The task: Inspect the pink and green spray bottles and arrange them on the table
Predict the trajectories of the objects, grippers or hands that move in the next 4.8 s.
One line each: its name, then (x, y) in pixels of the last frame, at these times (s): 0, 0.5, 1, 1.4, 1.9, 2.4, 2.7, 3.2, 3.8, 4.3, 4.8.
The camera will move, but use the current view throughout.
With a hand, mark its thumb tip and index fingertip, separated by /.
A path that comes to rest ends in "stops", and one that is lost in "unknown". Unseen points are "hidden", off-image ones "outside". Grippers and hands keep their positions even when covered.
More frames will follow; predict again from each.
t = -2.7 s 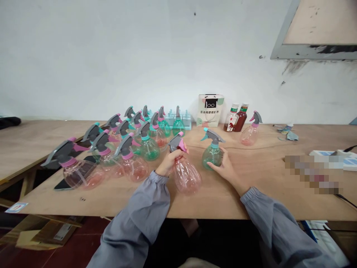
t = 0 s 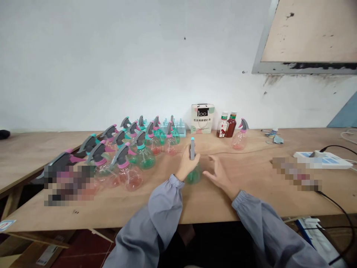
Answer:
green spray bottle: (193, 165) (178, 172) (173, 175) (173, 177) (175, 182) (173, 186) (173, 187) (167, 177) (165, 159) stops
pink spray bottle: (240, 137) (240, 136) (226, 150) (213, 162) (214, 164) (213, 163) (213, 165) (212, 165) (211, 167) (210, 168) (212, 182)
left hand: (198, 155)/(197, 145) (185, 161)/(190, 155) (174, 157)/(180, 149) (170, 158)/(172, 157) (175, 160)/(178, 158) (174, 164)/(179, 159) (174, 164)/(177, 162) (169, 161)/(175, 158) (172, 146)/(169, 147) (174, 161)/(164, 153) (174, 161)/(163, 153)
right hand: (202, 170)/(208, 155) (235, 137)/(247, 132) (220, 153)/(228, 144) (209, 169)/(217, 158) (208, 171)/(216, 159) (209, 170)/(216, 157) (209, 171)/(216, 158) (209, 171)/(216, 159) (208, 159)/(211, 145) (212, 141)/(208, 145) (211, 145)/(207, 153)

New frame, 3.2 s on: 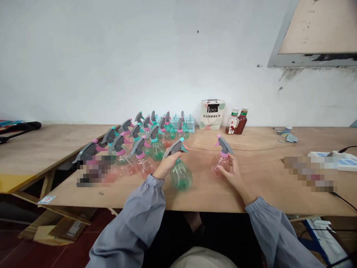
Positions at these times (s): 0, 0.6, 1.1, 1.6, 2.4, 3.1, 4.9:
green spray bottle: (180, 169) (177, 153) (177, 152) (177, 152) (178, 152) (178, 152) (182, 153)
pink spray bottle: (221, 160) (221, 163) (220, 163) (223, 175) (218, 175) (222, 172) (246, 136)
left hand: (182, 154)/(187, 151) (183, 140)/(180, 141) (184, 155)/(175, 147) (184, 155)/(174, 147) (184, 155)/(174, 147) (184, 155)/(174, 147) (188, 158)/(179, 148)
right hand: (218, 166)/(225, 155) (218, 154)/(221, 141) (223, 137)/(218, 141) (223, 140)/(219, 149) (227, 142)/(223, 148) (226, 144)/(223, 149) (242, 141)/(256, 136)

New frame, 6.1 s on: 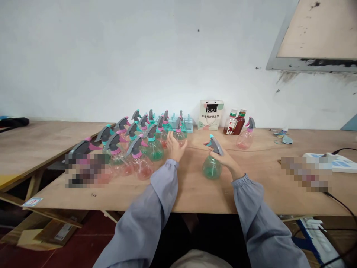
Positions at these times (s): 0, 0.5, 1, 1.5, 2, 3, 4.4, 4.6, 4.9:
pink spray bottle: (180, 136) (183, 142) (182, 152) (181, 152) (181, 152) (181, 152) (182, 152) (182, 152) (189, 153)
green spray bottle: (212, 162) (216, 164) (210, 166) (212, 168) (210, 169) (253, 154) (257, 147) stops
left hand: (187, 140)/(173, 130) (188, 146)/(179, 137) (187, 157)/(178, 146) (187, 157)/(178, 146) (187, 157)/(178, 146) (187, 156)/(179, 145) (187, 157)/(179, 146) (188, 157)/(179, 146) (194, 159)/(187, 146)
right hand: (208, 152)/(206, 142) (218, 147)/(215, 140) (214, 148)/(209, 140) (215, 150)/(210, 143) (213, 150)/(210, 145) (252, 136)/(254, 136) (256, 138)/(258, 136) (256, 139)/(266, 133) (243, 154)/(253, 143)

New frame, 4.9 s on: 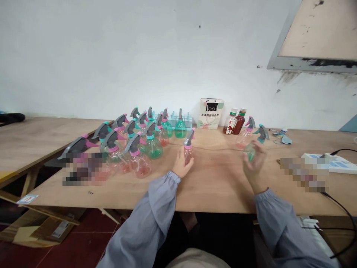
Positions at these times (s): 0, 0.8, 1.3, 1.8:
pink spray bottle: (187, 153) (214, 159) (216, 158) (211, 166)
green spray bottle: (180, 127) (181, 126) (189, 133) (178, 157)
left hand: (192, 159)/(186, 145) (185, 128)/(172, 120) (193, 135)/(187, 127) (184, 163)/(177, 148)
right hand: (241, 154)/(252, 143) (207, 146)/(208, 138) (212, 147)/(213, 136) (214, 144)/(206, 141)

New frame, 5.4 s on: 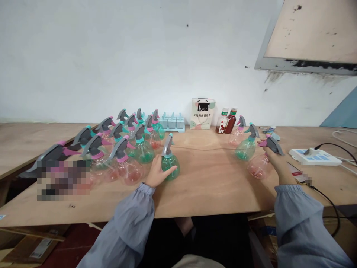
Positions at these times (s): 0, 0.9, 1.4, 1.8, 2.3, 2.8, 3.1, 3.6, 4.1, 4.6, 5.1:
green spray bottle: (170, 162) (175, 162) (190, 168) (194, 167) (198, 163) (197, 168) (198, 170) (197, 172) (195, 170) (199, 165) (215, 150)
pink spray bottle: (128, 166) (128, 166) (128, 166) (126, 164) (169, 157) stops
left hand: (176, 165)/(169, 152) (180, 167)/(175, 155) (190, 177)/(184, 158) (134, 153)/(106, 152) (175, 154)/(170, 152) stops
right hand: (263, 145)/(261, 144) (255, 166)/(259, 153) (184, 154)/(184, 141) (190, 155)/(186, 145) (199, 141)/(196, 141) (203, 150)/(201, 146) (203, 151)/(199, 147) (201, 152)/(198, 150) (202, 151)/(198, 147) (202, 148)/(199, 145) (216, 139)/(217, 137)

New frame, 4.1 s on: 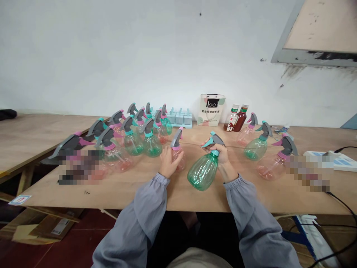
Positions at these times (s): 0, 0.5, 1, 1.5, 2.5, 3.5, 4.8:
green spray bottle: (204, 167) (208, 162) (223, 147) (229, 140) (233, 134) (230, 132) (230, 132)
pink spray bottle: (176, 153) (177, 153) (176, 152) (175, 152) (176, 152) (192, 156) (202, 166)
green spray bottle: (152, 141) (152, 141) (152, 141) (152, 141) (152, 141) (152, 141) (174, 148)
left hand: (181, 152)/(177, 147) (182, 152)/(178, 147) (181, 152)/(177, 147) (181, 152)/(177, 146) (181, 153)/(178, 148) (196, 170)/(192, 148) (181, 154)/(168, 142)
right hand: (210, 148)/(207, 144) (211, 144)/(207, 141) (224, 136)/(226, 135) (222, 142)/(237, 137) (228, 139)/(240, 137) (184, 147)/(189, 134) (208, 147)/(205, 145)

